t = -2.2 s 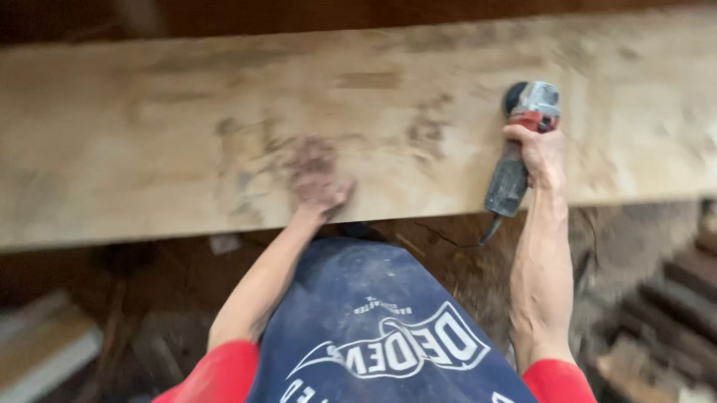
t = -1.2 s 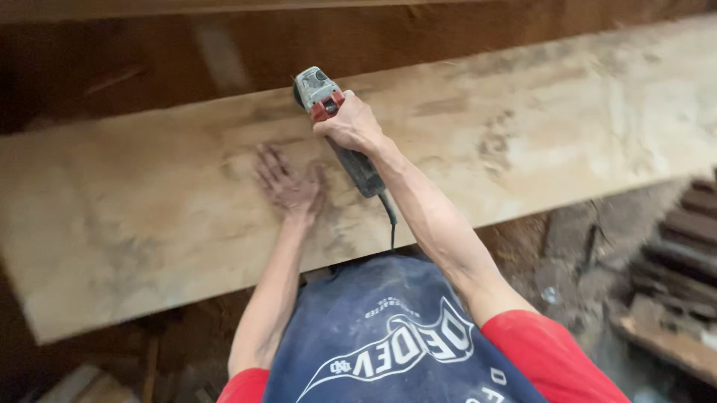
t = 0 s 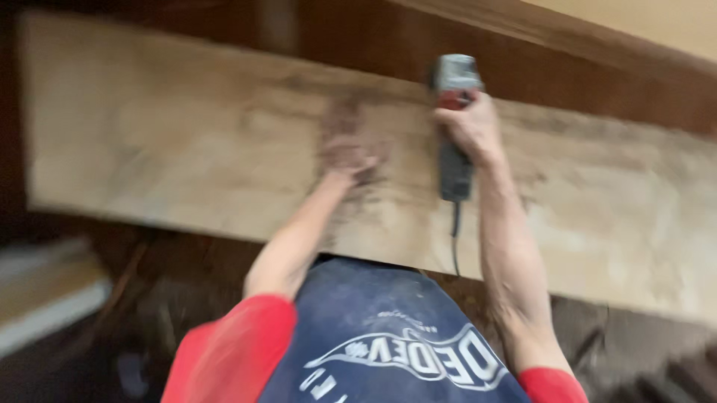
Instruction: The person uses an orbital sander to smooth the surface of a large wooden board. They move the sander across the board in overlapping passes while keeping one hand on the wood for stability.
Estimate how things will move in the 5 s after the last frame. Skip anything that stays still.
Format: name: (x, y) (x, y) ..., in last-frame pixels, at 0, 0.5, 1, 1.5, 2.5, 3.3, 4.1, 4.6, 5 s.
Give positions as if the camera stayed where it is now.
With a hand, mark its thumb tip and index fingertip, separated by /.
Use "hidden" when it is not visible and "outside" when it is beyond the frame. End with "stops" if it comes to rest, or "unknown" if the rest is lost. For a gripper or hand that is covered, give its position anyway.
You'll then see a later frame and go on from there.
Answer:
red and gray corded sander: (456, 127) (375, 154) (306, 123) (329, 207) (324, 235) (272, 246) (293, 210) (366, 351) (297, 374)
left hand: (379, 138)/(350, 97) (318, 176)/(289, 155) (309, 190)/(285, 169) (295, 223)/(276, 202) (256, 232)/(230, 212) (217, 244)/(218, 233) (262, 259)/(242, 225) (200, 272)/(161, 249) (233, 305)/(221, 268)
right hand: (438, 117)/(447, 102) (354, 150)/(361, 134) (284, 125)/(291, 108) (309, 210)/(323, 180) (306, 235)/(310, 214) (251, 247)/(278, 225) (274, 197)/(287, 187) (353, 335)/(360, 328) (280, 376)/(311, 354)

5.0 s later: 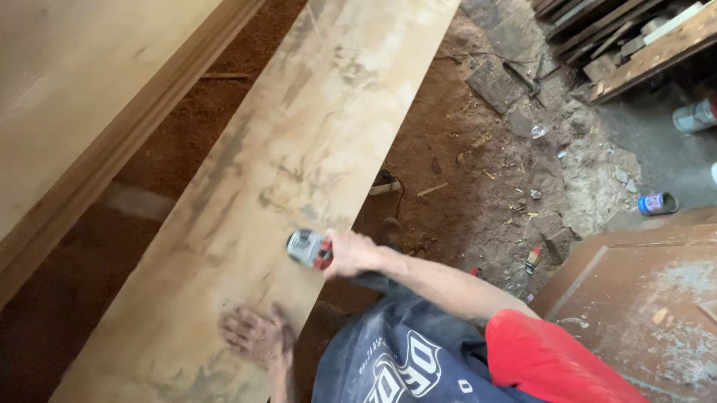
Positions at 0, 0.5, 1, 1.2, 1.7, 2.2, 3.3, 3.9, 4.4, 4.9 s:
red and gray corded sander: (339, 261) (351, 71) (327, 28) (322, 84) outside (266, 110) (181, 170) (293, 16) (316, 79) (318, 45)
left hand: (275, 305)/(235, 308) (276, 180)/(237, 178) (274, 148)/(234, 148) (270, 146)/(233, 147) (270, 146)/(226, 148) (264, 149)/(224, 153) (214, 219)/(181, 245) (240, 182)/(199, 196) (255, 171)/(217, 179) (256, 167)/(220, 169)
right hand: (328, 277)/(330, 244) (337, 82)/(334, 57) (315, 37)/(310, 18) (309, 92)/(309, 68) (333, 6)/outside (255, 121)/(249, 99) (165, 186)/(161, 160) (271, 24)/(268, 11) (299, 89)/(302, 65) (297, 50)/(300, 23)

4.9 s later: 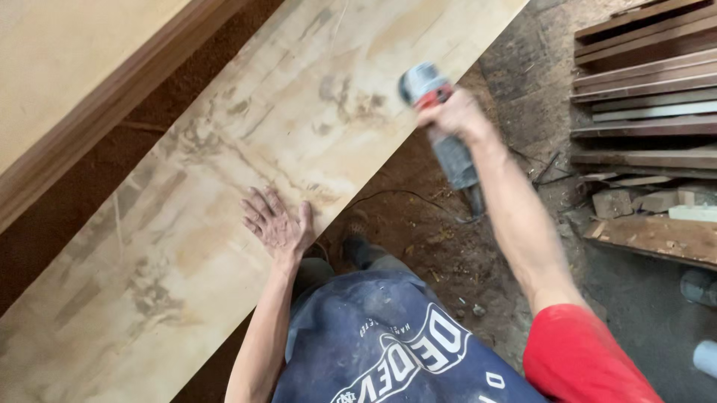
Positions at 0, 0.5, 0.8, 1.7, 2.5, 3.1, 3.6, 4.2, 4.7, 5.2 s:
red and gray corded sander: (440, 125) (426, 145) (480, 122) (386, 135) (366, 125) (332, 151) (321, 152) (414, 136) (456, 85) (408, 84)
left hand: (305, 205)/(264, 189) (304, 206)/(263, 190) (306, 185)/(266, 166) (270, 190)/(232, 183) (275, 185)/(231, 179) (272, 186)/(235, 176) (272, 185)/(237, 173) (286, 173)/(246, 163) (332, 155)/(292, 139) (340, 144)/(302, 125)
right hand: (419, 122)/(430, 94) (407, 149)/(414, 123) (462, 112)/(467, 99) (365, 142)/(369, 118) (341, 124)/(349, 118) (312, 160)/(317, 134) (303, 160)/(313, 135) (393, 141)/(410, 111) (435, 84)/(449, 61) (389, 86)/(399, 61)

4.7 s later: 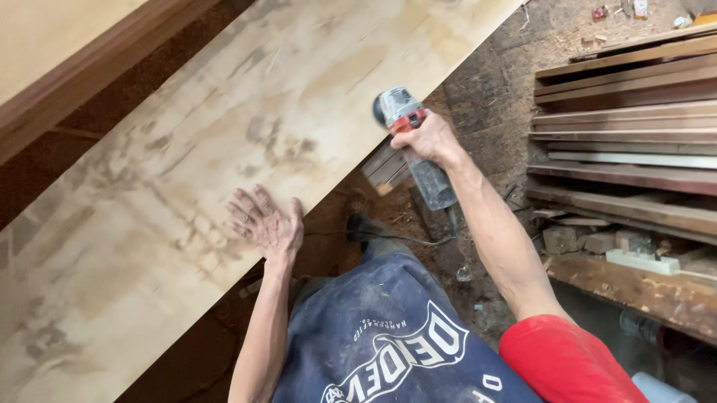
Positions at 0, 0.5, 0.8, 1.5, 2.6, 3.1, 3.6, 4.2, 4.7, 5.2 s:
red and gray corded sander: (416, 148) (371, 143) (383, 145) (299, 141) (351, 163) (425, 129) (385, 150) (338, 97) (251, 99) (324, 71)
left hand: (296, 203)/(255, 186) (304, 194)/(266, 173) (298, 191)/(257, 166) (236, 192)/(184, 177) (263, 173)/(215, 142) (267, 167)/(221, 132) (262, 166)/(219, 131) (198, 149)/(146, 129) (192, 143)/(139, 127) (187, 144)/(129, 130)
right hand: (396, 146)/(410, 125) (353, 145)/(363, 120) (362, 147)/(372, 123) (273, 143)/(282, 128) (334, 163)/(347, 140) (406, 121)/(414, 104) (365, 147)/(379, 141) (314, 90)/(316, 79) (221, 104)/(227, 80) (301, 61)/(304, 50)

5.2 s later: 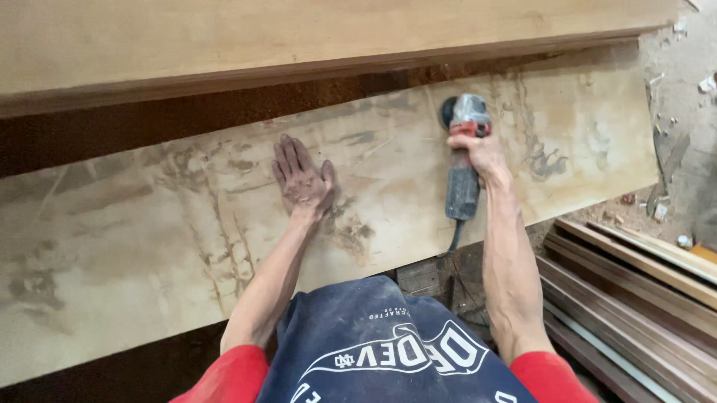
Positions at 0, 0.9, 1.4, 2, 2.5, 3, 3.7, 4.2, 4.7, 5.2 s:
red and gray corded sander: (465, 154) (444, 228) (433, 235) (366, 235) (337, 255) (325, 182) (289, 185) (429, 153) (365, 194) (482, 213)
left hand: (329, 165)/(295, 138) (305, 276)/(273, 268) (310, 272)/(276, 263) (415, 284)/(379, 263) (392, 287)/(367, 279) (310, 231)/(275, 216) (311, 232)/(272, 220) (315, 239)/(275, 222) (316, 240)/(282, 226) (313, 242)/(276, 230)
right hand: (451, 140)/(455, 133) (466, 216)/(439, 205) (457, 203)/(424, 207) (367, 223)/(367, 227) (320, 271)/(326, 238) (304, 189)/(310, 172) (267, 190)/(269, 179) (411, 143)/(418, 141) (347, 197)/(359, 184) (464, 205)/(467, 198)

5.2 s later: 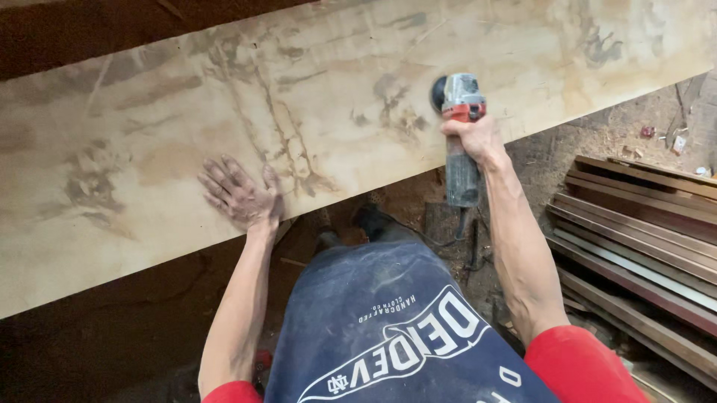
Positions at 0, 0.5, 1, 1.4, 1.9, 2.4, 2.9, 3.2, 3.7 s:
red and gray corded sander: (462, 139) (367, 188) (369, 169) (371, 179) (410, 196) (480, 169) (526, 171) (512, 175) (475, 173)
left hand: (267, 170)/(220, 155) (265, 182)/(240, 163) (219, 187)/(207, 203) (214, 191)/(212, 200) (222, 196)/(214, 206) (328, 215)/(319, 207) (407, 228)/(397, 217) (401, 235)/(393, 224) (390, 268)/(382, 257)
right hand: (443, 128)/(446, 120) (347, 188)/(350, 171) (386, 146)/(358, 146) (384, 154)/(361, 155) (430, 192)/(403, 160) (510, 171)/(468, 139) (540, 172)/(505, 157) (493, 185)/(527, 152) (454, 184)/(475, 147)

